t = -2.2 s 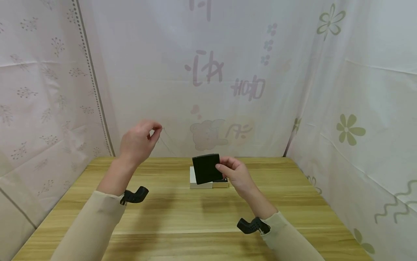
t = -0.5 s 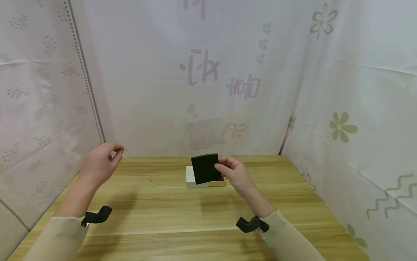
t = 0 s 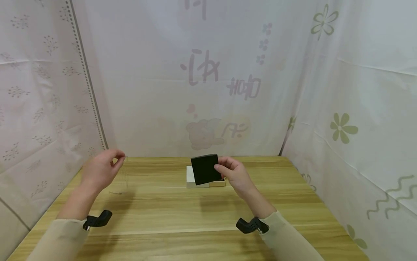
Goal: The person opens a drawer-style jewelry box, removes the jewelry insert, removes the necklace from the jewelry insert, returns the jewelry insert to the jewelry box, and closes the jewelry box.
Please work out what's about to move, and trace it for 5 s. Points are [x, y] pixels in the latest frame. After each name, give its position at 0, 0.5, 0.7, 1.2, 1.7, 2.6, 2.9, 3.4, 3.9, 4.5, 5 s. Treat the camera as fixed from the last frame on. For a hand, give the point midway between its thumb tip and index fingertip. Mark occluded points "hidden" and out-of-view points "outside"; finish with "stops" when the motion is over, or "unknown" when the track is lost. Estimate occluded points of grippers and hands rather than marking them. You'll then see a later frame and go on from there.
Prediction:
thin silver necklace: [124, 178] [128, 181] [130, 182] [130, 186] [131, 187] [132, 188] [128, 189] stops
left hand: [131, 158] [133, 166] [134, 169] [136, 178] [136, 184] [136, 189] [137, 187] [146, 181] [165, 177] [188, 178] [201, 177]

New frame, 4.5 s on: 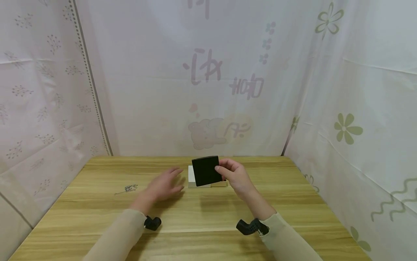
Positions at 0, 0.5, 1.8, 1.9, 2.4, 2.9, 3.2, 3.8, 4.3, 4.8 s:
black square jewelry insert: [207, 170] [207, 171] [209, 167] [209, 166] [212, 161] [216, 154] [219, 153] [220, 156] [220, 159] [221, 163]
left hand: [190, 178] [203, 176] stops
right hand: [223, 167] [223, 167] [225, 164] [225, 163] [228, 158] [232, 153] [234, 151] [235, 154] [234, 156] [234, 159]

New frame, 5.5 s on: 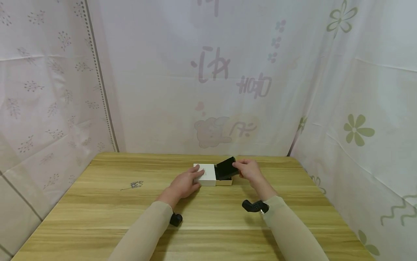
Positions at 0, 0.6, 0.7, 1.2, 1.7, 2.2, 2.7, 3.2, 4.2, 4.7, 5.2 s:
right hand: [241, 164] [240, 165] [240, 166] [236, 166] [232, 166] [234, 165] [236, 169] [235, 170] [233, 173] [240, 167] [238, 173]

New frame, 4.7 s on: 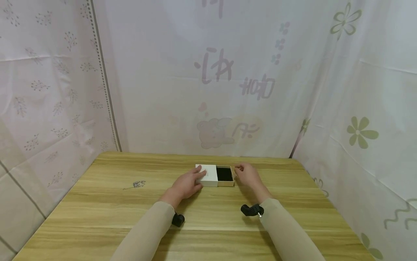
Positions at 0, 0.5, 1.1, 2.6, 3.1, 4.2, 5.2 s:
right hand: [242, 168] [240, 174] [240, 176] [240, 176] [238, 176] [233, 176] [229, 175]

